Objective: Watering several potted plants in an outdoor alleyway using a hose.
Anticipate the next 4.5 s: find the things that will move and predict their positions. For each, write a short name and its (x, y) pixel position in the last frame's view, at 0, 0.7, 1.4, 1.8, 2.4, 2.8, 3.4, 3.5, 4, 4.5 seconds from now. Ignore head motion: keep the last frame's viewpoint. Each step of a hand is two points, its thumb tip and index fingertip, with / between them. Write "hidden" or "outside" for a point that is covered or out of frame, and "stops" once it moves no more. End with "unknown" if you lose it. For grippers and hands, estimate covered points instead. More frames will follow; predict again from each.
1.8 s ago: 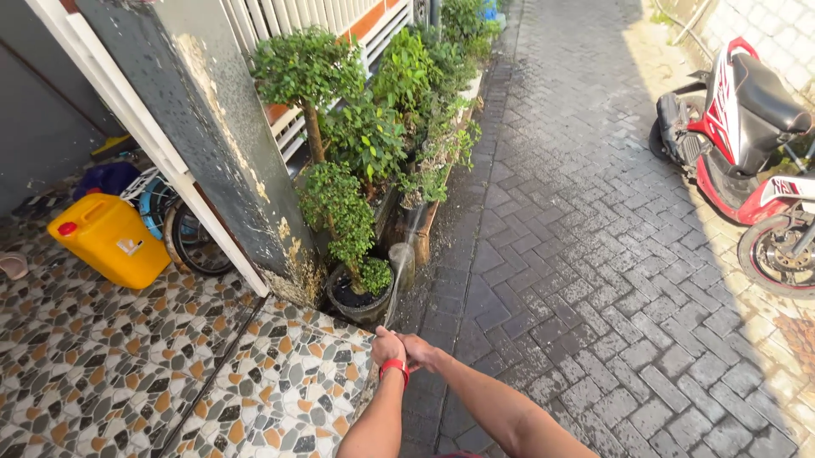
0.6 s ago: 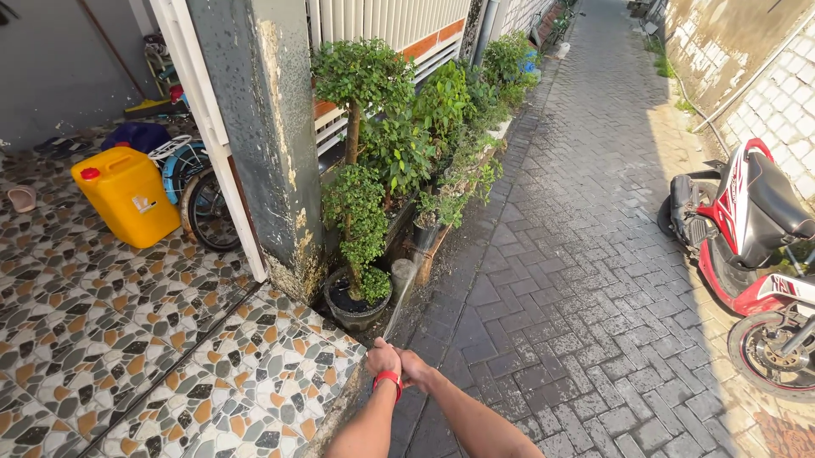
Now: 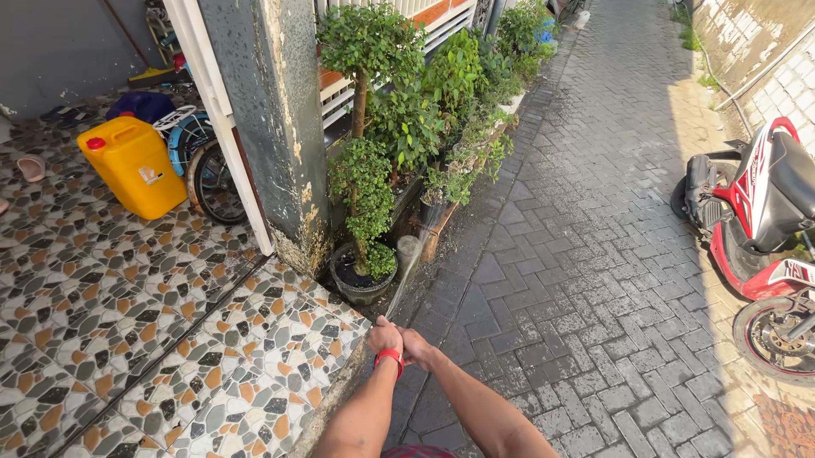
right hand: (395, 324)/(383, 337) (394, 325)/(384, 341) (393, 330)/(384, 346) (392, 331)/(383, 348) (389, 332)/(379, 346) (391, 332)/(382, 347) (394, 333)/(386, 349) (393, 333)/(384, 349) (392, 335)/(384, 352) (390, 335)/(382, 355)

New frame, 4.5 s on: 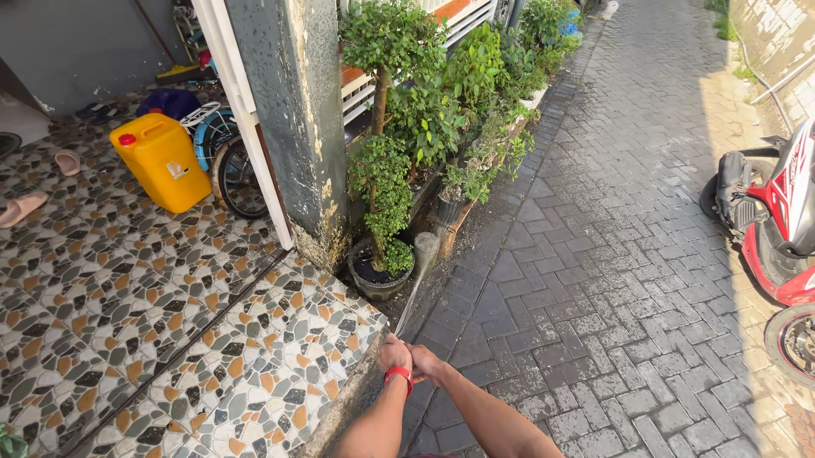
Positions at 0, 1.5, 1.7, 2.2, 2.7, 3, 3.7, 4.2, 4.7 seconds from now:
right hand: (403, 340)/(394, 360) (399, 346)/(391, 362) (399, 346)/(394, 366) (401, 353)/(395, 364) (402, 361)/(394, 368) (402, 359)/(395, 372) (403, 359)/(397, 370) (405, 365)/(398, 373) (404, 374)/(399, 376)

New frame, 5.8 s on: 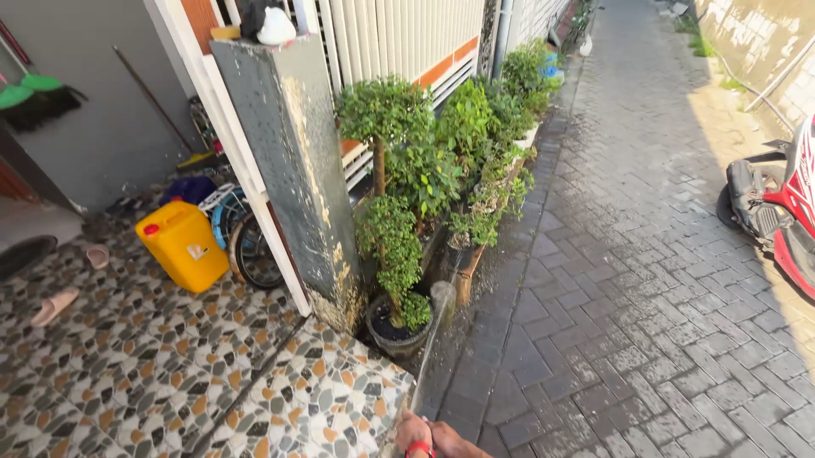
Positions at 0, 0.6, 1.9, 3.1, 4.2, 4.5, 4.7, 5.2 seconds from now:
green garden hose: hidden hidden (455, 431) outside (471, 384) (472, 363) (476, 363) (485, 365)
left hand: (404, 398)/(405, 417) (404, 357)/(411, 377) (452, 409)/(467, 447) (470, 411)/(479, 431) (479, 272)/(485, 283) (466, 269)/(465, 270) (463, 273)/(461, 275) (478, 338)/(480, 352)

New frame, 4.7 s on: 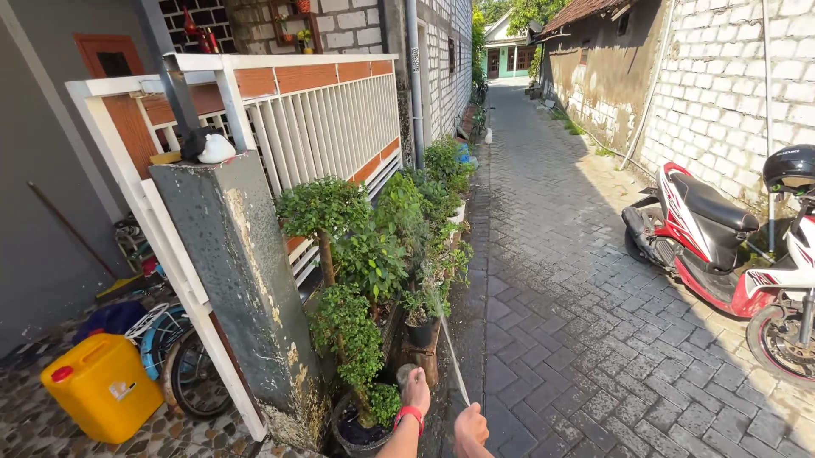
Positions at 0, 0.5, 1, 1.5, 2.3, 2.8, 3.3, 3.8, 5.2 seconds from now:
left hand: (421, 362)/(420, 364) (452, 431)/(458, 448) (469, 437)/outside (474, 445)/outside (481, 454)/outside (482, 456)/outside (483, 454)/outside (481, 454)/outside (473, 457)/outside
right hand: (479, 402)/(472, 420) (487, 396)/(475, 414) (490, 389)/(481, 406) (500, 402)/(489, 417) (511, 412)/(500, 428) (512, 413)/(501, 429) (512, 412)/(501, 431) (511, 414)/(500, 431) (506, 420)/(492, 437)

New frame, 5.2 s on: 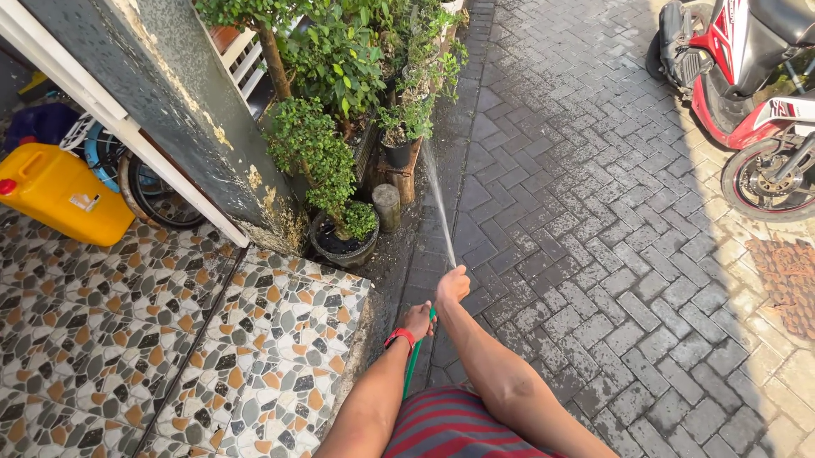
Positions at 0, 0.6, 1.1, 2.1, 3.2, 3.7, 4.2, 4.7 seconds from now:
green garden hose: (413, 360) (410, 359) (409, 361) (407, 372) (405, 371) (404, 375) stops
left hand: (430, 298)/(434, 320) (426, 296)/(431, 317) (425, 299)/(430, 320) (424, 307)/(429, 329) (424, 306)/(429, 328) (422, 308)/(428, 329) stops

